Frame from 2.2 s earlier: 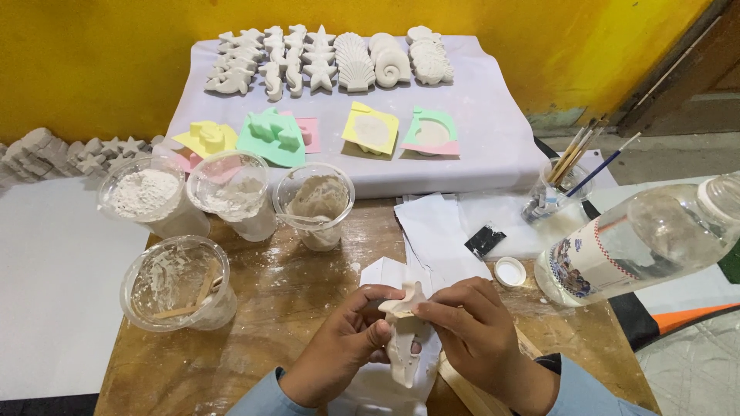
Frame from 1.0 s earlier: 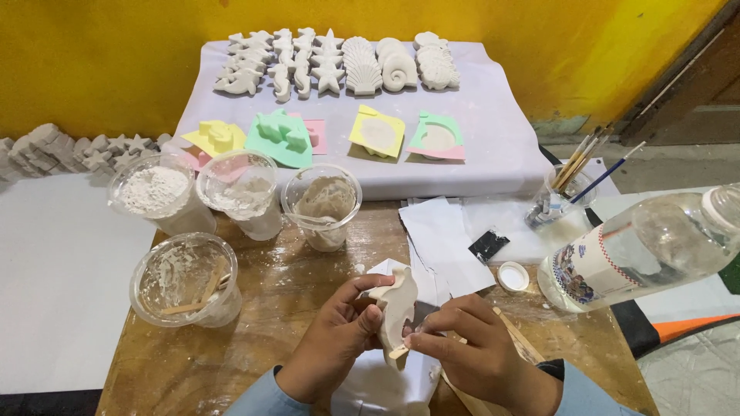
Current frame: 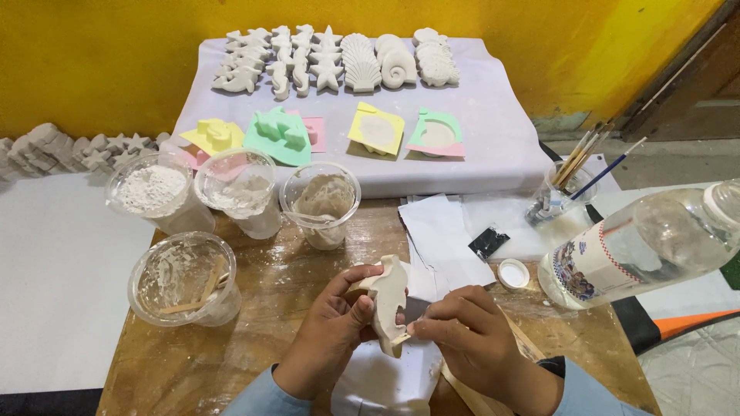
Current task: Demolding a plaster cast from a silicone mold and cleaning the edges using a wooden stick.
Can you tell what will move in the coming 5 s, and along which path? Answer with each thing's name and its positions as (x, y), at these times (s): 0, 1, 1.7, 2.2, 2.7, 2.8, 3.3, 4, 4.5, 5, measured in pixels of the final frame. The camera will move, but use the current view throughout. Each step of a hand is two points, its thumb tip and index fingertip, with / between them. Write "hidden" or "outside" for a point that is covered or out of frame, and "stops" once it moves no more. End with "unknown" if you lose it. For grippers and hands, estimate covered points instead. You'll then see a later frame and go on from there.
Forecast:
white plaster dolphin cast: (388, 303) (380, 294) (390, 307) (393, 308) (392, 305) (392, 306) (390, 304) (394, 314) (395, 315) (398, 323)
flat wooden stick: (405, 337) (402, 325) (410, 330) (409, 316) (415, 301) (415, 298) (410, 307) (417, 295) (409, 317) (421, 302)
left hand: (369, 296)/(381, 272) (360, 289)/(370, 265) (367, 301)/(386, 275) (373, 305)/(386, 278) (370, 303)/(384, 276) (369, 303)/(385, 275) (368, 301)/(384, 273) (374, 307)/(391, 282) (373, 307)/(391, 285) (379, 314)/(398, 291)
right hand: (427, 320)/(417, 326) (423, 328)/(415, 321) (432, 316)/(421, 319) (432, 318)/(421, 311) (434, 307)/(427, 298) (435, 304)/(428, 293) (432, 311)/(420, 305) (438, 302)/(432, 292) (430, 315)/(421, 313) (442, 304)/(434, 299)

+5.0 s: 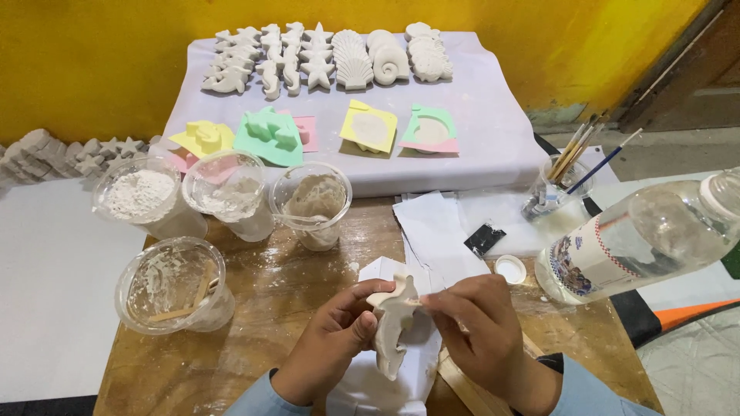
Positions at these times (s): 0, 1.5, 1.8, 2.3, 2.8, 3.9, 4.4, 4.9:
white plaster dolphin cast: (392, 324) (373, 335) (372, 333) (375, 335) (373, 335) (364, 308) (380, 307) (380, 304)
flat wooden stick: (414, 303) (419, 301) (420, 295) (415, 296) (409, 299) (414, 301) (432, 336) (456, 344)
left hand: (372, 316)/(392, 291) (366, 305)/(391, 300) (367, 303)/(391, 301) (370, 307)/(395, 301) (369, 305)/(393, 299) (348, 284)/(373, 272) (362, 291)/(381, 273) (363, 290)/(381, 270)
right hand: (435, 304)/(428, 299) (433, 308)/(423, 289) (436, 304)/(428, 289) (433, 306)/(425, 290) (430, 313)/(422, 297) (427, 307)/(424, 304) (443, 338)/(453, 335) (467, 346)/(471, 340)

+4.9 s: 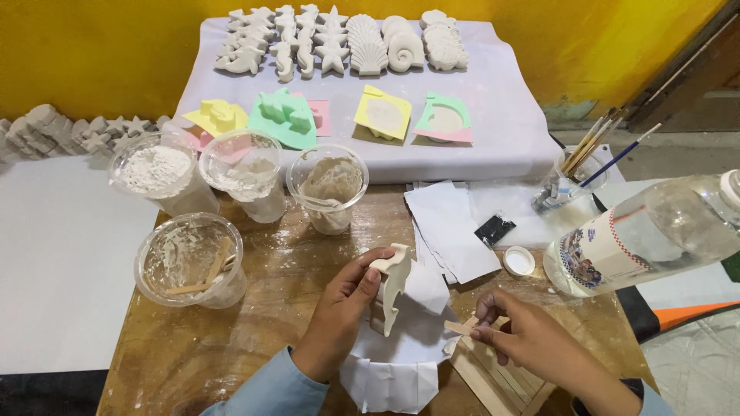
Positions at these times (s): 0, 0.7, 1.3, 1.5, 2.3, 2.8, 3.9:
flat wooden stick: (462, 329) (455, 312) (468, 317) (451, 316) (472, 317) (474, 314) (404, 303)
right hand: (474, 332)/(478, 326) (472, 326)/(461, 315) (493, 328)/(480, 320) (462, 316)/(464, 316) (484, 319)/(488, 320) (484, 312)/(483, 313) (434, 311)/(420, 296)

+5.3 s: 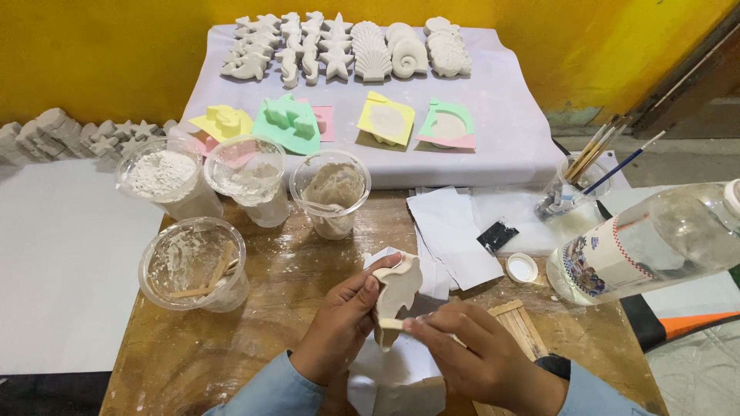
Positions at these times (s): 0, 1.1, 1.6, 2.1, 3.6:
white plaster dolphin cast: (395, 296) (407, 299) (408, 298) (405, 297) (416, 301)
flat wooden stick: (398, 325) (426, 300) (421, 310) (418, 320) (463, 282)
left hand: (375, 280)/(400, 260) (404, 326)/(398, 277) (399, 317)/(401, 277) (394, 313)/(398, 272) (411, 330)/(399, 277)
right hand: (423, 333)/(411, 322) (450, 311)/(444, 298) (445, 322)/(437, 306) (443, 331)/(431, 316) (461, 305)/(456, 271)

